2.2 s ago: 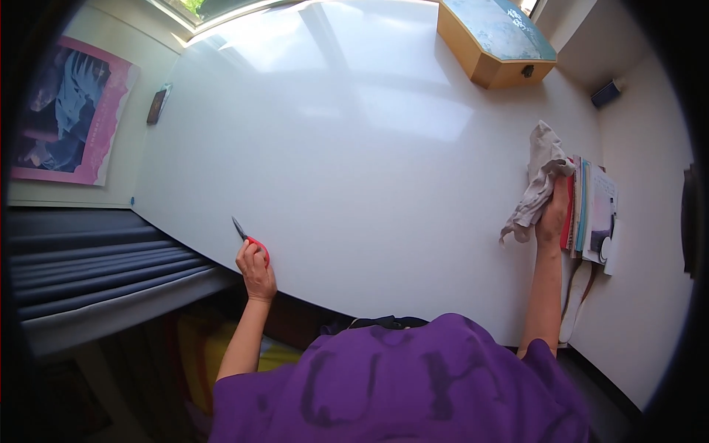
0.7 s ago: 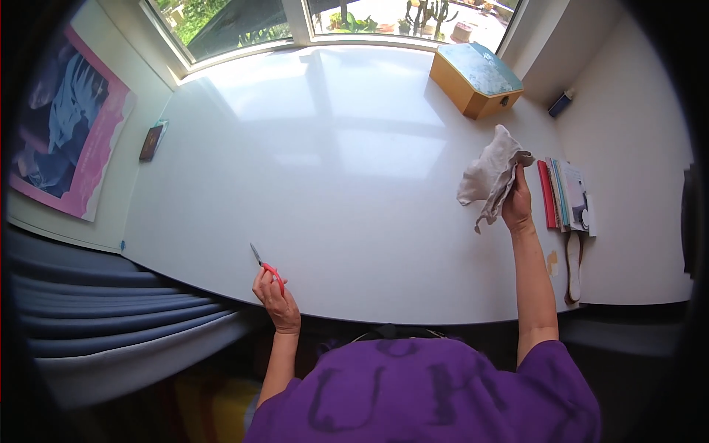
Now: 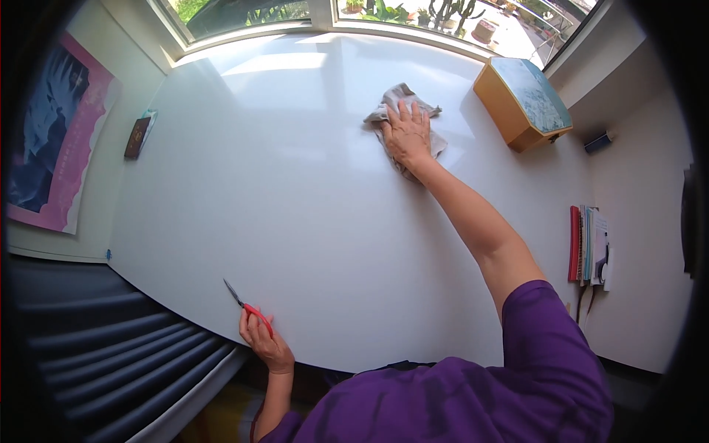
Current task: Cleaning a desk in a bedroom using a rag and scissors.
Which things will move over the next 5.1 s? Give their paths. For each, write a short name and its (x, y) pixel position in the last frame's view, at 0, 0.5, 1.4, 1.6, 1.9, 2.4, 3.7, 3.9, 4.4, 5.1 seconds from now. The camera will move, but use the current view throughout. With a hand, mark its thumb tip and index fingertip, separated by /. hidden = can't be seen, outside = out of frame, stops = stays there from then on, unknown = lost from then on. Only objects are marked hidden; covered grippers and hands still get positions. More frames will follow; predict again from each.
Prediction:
light grey rag: (403, 124) (296, 181) (362, 99) (280, 129) (297, 155) (451, 104) (389, 217) (457, 239) (479, 274) (255, 215)
left hand: (266, 326)/(261, 310) (269, 323)/(270, 317) (268, 334)/(266, 321) (268, 334)/(265, 321) (268, 330)/(266, 319) (267, 331)/(264, 321) (267, 311)/(258, 298) (267, 315)/(260, 303) (269, 314)/(261, 302) (276, 316)/(270, 305)
right hand: (383, 126)/(387, 107) (288, 175)/(280, 160) (335, 96)/(345, 78) (257, 147)/(257, 127) (278, 162)/(273, 141) (434, 89)/(448, 81) (400, 190)/(369, 189) (469, 207)/(442, 193) (485, 269)/(481, 247) (235, 213)/(235, 189)

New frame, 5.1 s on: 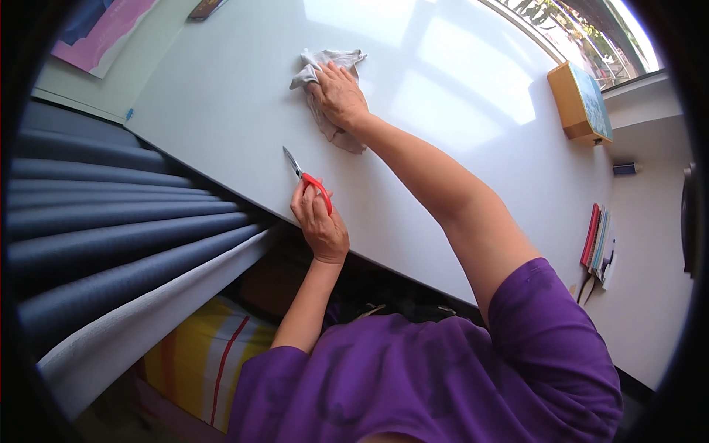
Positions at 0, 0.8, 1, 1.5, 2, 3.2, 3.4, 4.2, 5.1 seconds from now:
light grey rag: (330, 94) (543, 304) (538, 294) (470, 214) (326, 110) (364, 193) (313, 140) (276, 153) (276, 153)
red-handled scissors: (308, 179) (291, 165) (290, 166) (301, 173) (285, 227) (277, 274) (278, 273) (428, 277) (541, 260)
left hand: (325, 202)/(324, 186) (308, 184)/(303, 168) (306, 184)/(301, 169) (319, 188)/(314, 174) (304, 246)/(306, 240) (292, 292)/(294, 288) (294, 293)/(294, 284) (412, 300)/(427, 296) (453, 243)/(460, 215)
right hand: (311, 84)/(317, 63) (549, 302)/(554, 289) (525, 296)/(542, 285) (437, 228)/(462, 198) (302, 120)/(312, 94) (343, 236)/(344, 202) (290, 179)/(295, 143) (433, 283)/(418, 263) (543, 262)/(544, 253)

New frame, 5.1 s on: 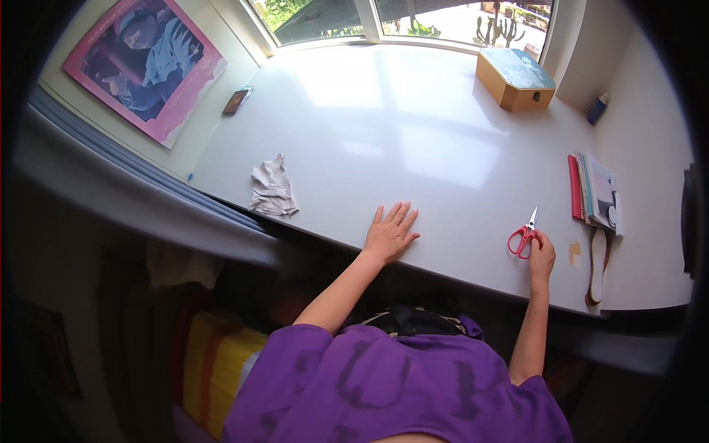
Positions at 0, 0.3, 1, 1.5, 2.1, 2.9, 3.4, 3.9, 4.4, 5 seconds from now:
light grey rag: (273, 188) (273, 188) (278, 188) (281, 188) (334, 170) (420, 158) (333, 127) (371, 120) (337, 94) (373, 100)
left hand: (417, 237)/(418, 212) (413, 230)/(415, 207) (269, 183)/(255, 183) (272, 172)/(265, 174) (370, 203)/(366, 202) (265, 198)/(256, 195) (264, 200)/(256, 195) (265, 204)/(256, 197) stops
right hand: (536, 239)/(536, 231) (544, 238)/(547, 229) (409, 206)/(402, 198) (365, 205)/(361, 198) (395, 174)/(397, 166) (400, 177)/(420, 151) (319, 147)/(329, 122) (373, 135)/(370, 115) (325, 106)/(330, 91) (365, 109)/(371, 95)

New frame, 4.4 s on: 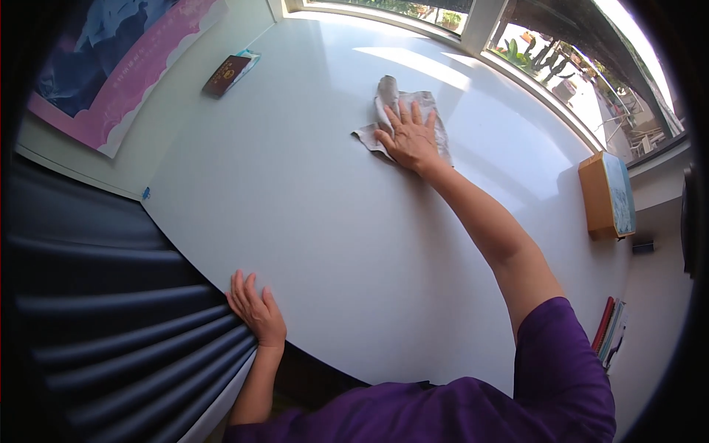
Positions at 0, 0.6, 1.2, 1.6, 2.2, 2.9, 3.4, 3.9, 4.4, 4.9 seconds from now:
light grey rag: (405, 122) (461, 162) (430, 81) (294, 171) (530, 146) (238, 219) (343, 124) (177, 185) (223, 279) (263, 307)
left hand: (266, 291)/(252, 276) (261, 286)/(248, 273) (263, 297)/(249, 282) (266, 288)/(252, 275) (271, 293)/(256, 279) (274, 292)/(254, 276) (274, 292)/(249, 277) (270, 299)/(250, 283) (261, 300)/(230, 290) (184, 241)/(186, 232)
right hand: (379, 132)/(389, 106) (443, 167)/(454, 144) (409, 82)/(418, 68) (274, 194)/(266, 168) (513, 133)/(530, 131) (243, 244)/(225, 228) (336, 135)/(351, 114) (174, 188)/(171, 173) (234, 289)/(214, 282) (280, 317)/(258, 306)

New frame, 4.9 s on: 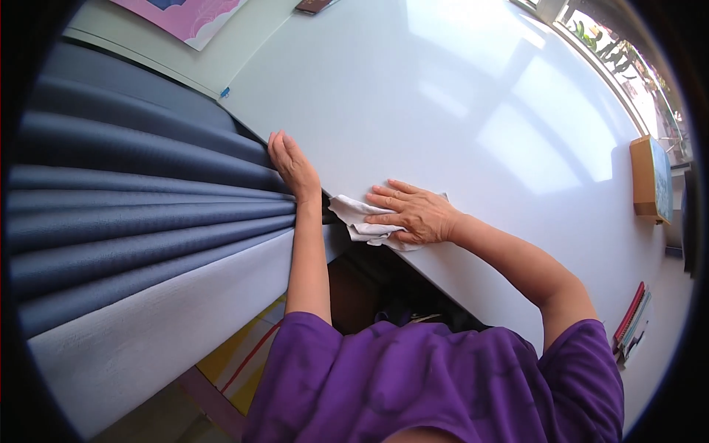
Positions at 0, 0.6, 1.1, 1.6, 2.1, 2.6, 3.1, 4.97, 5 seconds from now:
light grey rag: (374, 221) (440, 178) (452, 198) (401, 192) (313, 152) (320, 151) (366, 187) (416, 194) (428, 203)
left hand: (285, 137)/(281, 130) (359, 152)/(349, 132) (411, 185)/(416, 178) (377, 186)/(379, 166) (291, 134)/(292, 120) (339, 154)/(326, 131) (379, 192)/(380, 172) (419, 198)/(421, 183) (433, 208)/(437, 193)
right hand: (394, 234)/(369, 219) (450, 171)/(434, 160) (472, 185)/(442, 171) (476, 208)/(450, 186) (485, 231)/(464, 211) (498, 249)/(484, 226) (539, 278)/(535, 259) (477, 325)/(497, 313) (477, 328)/(496, 318)

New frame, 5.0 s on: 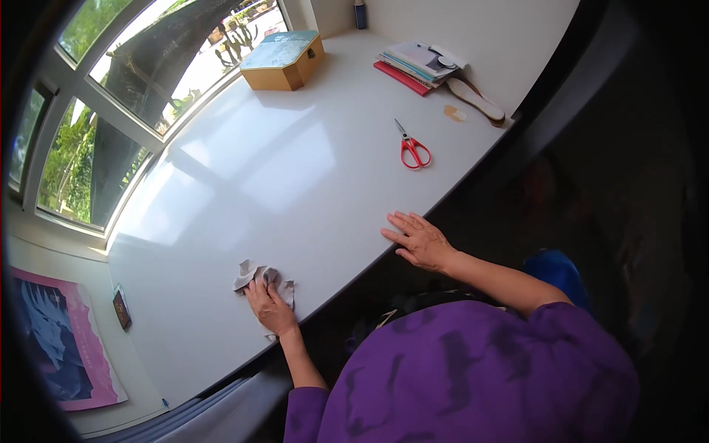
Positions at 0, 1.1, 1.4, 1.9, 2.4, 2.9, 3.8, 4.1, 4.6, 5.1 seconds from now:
light grey rag: (266, 288) (531, 223) (509, 209) (513, 187) (520, 197) (538, 210) (552, 224) (554, 226) (544, 227) (540, 224)
grey-blue curtain: (216, 415) (216, 415) (216, 415) outside outside (74, 401) (522, 135) (536, 122) (536, 122) hidden
dark grey pleated curtain: (576, 111) (576, 111) (576, 111) (576, 111) (576, 111) (576, 111) (576, 111) (576, 111) (557, 76) (478, 48)
left hand: (270, 285)/(259, 279) (530, 217)/(527, 207) (450, 208)/(444, 218) (170, 440)/outside (136, 435)/outside (141, 358)/(157, 343) (538, 69)/(531, 94) (551, 118)/(552, 94) (538, 121)/(527, 93) (410, 95)/(406, 93)
right hand: (398, 250)/(384, 229) (532, 227)/(517, 215) (510, 213)/(506, 207) (513, 189)/(508, 179) (522, 199)/(517, 190) (543, 212)/(537, 203) (555, 223)/(552, 218) (557, 227)/(556, 220) (545, 229)/(546, 225) (540, 225)/(541, 220)

